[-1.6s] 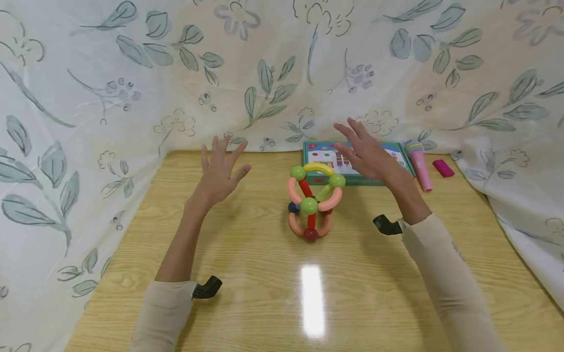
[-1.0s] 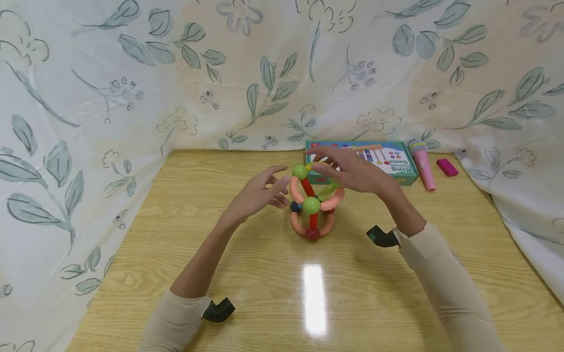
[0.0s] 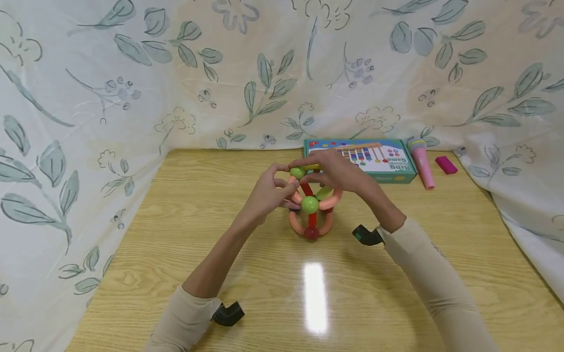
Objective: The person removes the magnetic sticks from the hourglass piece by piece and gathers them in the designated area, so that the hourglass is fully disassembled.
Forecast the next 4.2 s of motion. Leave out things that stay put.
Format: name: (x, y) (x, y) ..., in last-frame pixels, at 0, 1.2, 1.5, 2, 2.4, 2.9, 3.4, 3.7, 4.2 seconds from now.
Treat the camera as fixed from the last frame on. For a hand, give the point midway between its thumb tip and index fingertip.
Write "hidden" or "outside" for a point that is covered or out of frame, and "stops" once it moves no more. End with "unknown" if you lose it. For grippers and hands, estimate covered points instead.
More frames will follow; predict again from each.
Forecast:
pink curved magnetic stick: (294, 193) (281, 183) (265, 179) (224, 171) (182, 157) (174, 157) (176, 160) (174, 160) (171, 177)
left hand: (297, 177) (286, 176) (271, 174) (224, 169) (185, 159) (174, 159) (174, 160) (173, 161) (169, 183)

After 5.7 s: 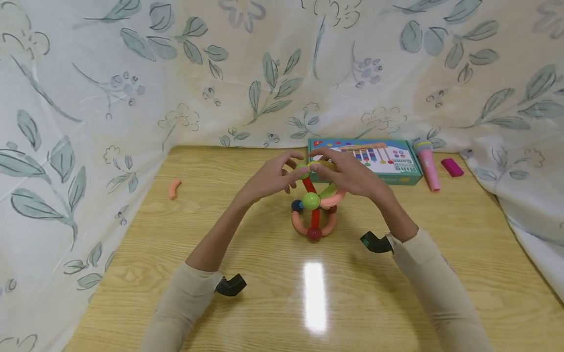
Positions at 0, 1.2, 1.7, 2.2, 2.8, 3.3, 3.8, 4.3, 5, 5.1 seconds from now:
green magnetic ball: (302, 171) (301, 169) (300, 171) (294, 169) (281, 170) (228, 162) (188, 150) (200, 146) stops
left hand: (307, 165) (314, 175) (312, 175) (302, 165) (289, 167) (232, 155) (189, 149) (200, 145) stops
right hand: (311, 163) (306, 176) (307, 177) (308, 179) (308, 182) stops

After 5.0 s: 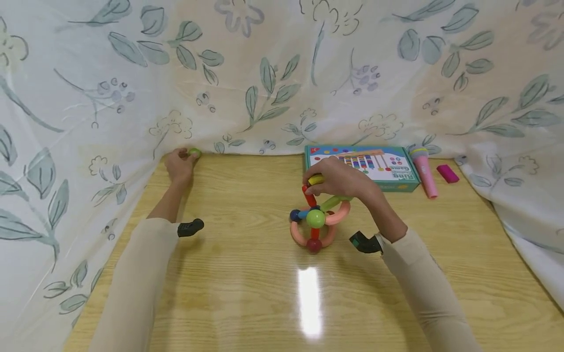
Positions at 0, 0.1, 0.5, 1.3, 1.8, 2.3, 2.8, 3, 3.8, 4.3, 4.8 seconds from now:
yellow curved magnetic stick: (316, 180) (316, 180) (320, 180) (329, 179) (309, 169) (234, 184) (176, 195) (172, 196) (176, 198) stops
green magnetic ball: (316, 219) (316, 219) (316, 219) (316, 219) (316, 219) (316, 219) (316, 219) (316, 219) (316, 219) (316, 219) (305, 214)
pink curved magnetic stick: (339, 215) (339, 215) (339, 215) (339, 215) (339, 215) (339, 215) (339, 215) (339, 215) (338, 217) (332, 214) (324, 213)
left hand: (191, 151) (189, 149) (263, 144) (329, 179) (311, 169) (234, 186) (176, 197) (168, 200) (172, 196) (300, 216) (317, 218)
right hand: (310, 192) (309, 192) (308, 178) (341, 196) (339, 195) (339, 195) (338, 195) (337, 196) (337, 195) (329, 192) (322, 198)

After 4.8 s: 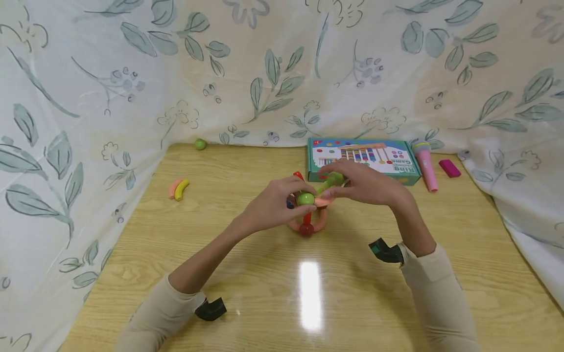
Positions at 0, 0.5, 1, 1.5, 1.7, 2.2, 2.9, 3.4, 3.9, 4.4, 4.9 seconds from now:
green magnetic ball: (305, 200) (300, 190) (299, 189) (286, 182) (275, 174) (218, 148) (213, 144) (213, 145) (215, 143) (212, 151) (212, 151)
pink curved magnetic stick: (324, 200) (320, 194) stops
left hand: (317, 205) (310, 193) (309, 193) (297, 183) (283, 172) (221, 149) (216, 142) (214, 143) (223, 138) (313, 196) (315, 195)
right hand: (323, 187) (322, 203) (322, 201) (320, 201) (322, 201) (321, 199) (324, 201) (322, 200) (320, 197) (321, 195) (325, 191)

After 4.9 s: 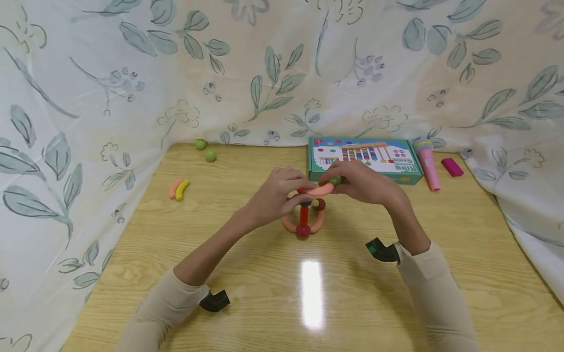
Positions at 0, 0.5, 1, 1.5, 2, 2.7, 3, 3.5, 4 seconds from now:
pink curved magnetic stick: (320, 190) (318, 190) (309, 179) (260, 163) (197, 183) (193, 188) (191, 187) (188, 192) (188, 192)
green magnetic ball: (335, 180) (334, 182) (333, 179) (332, 179) (333, 179) (333, 179) (332, 179) (328, 176) (319, 175)
left hand: (315, 195) (313, 192) (303, 180) (256, 164) (194, 187) (183, 189) (185, 189) (280, 195) (302, 202)
right hand: (325, 191) (326, 193) (328, 190) (325, 189) (326, 190) (326, 190) (326, 188) (323, 184) (312, 184)

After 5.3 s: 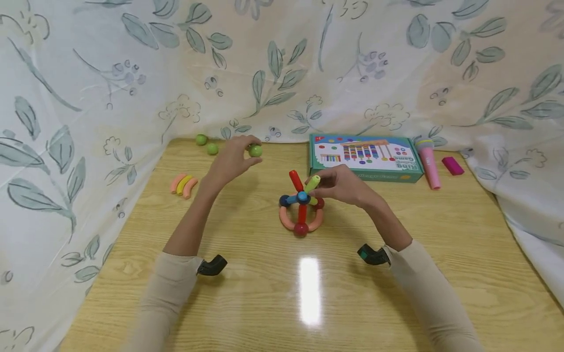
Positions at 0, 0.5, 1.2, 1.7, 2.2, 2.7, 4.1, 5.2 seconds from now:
green magnetic ball: (255, 151) (221, 149) (226, 140) stops
left hand: (263, 152) (224, 151) (228, 140) (226, 138) (224, 137) (261, 161) (312, 198) (314, 195)

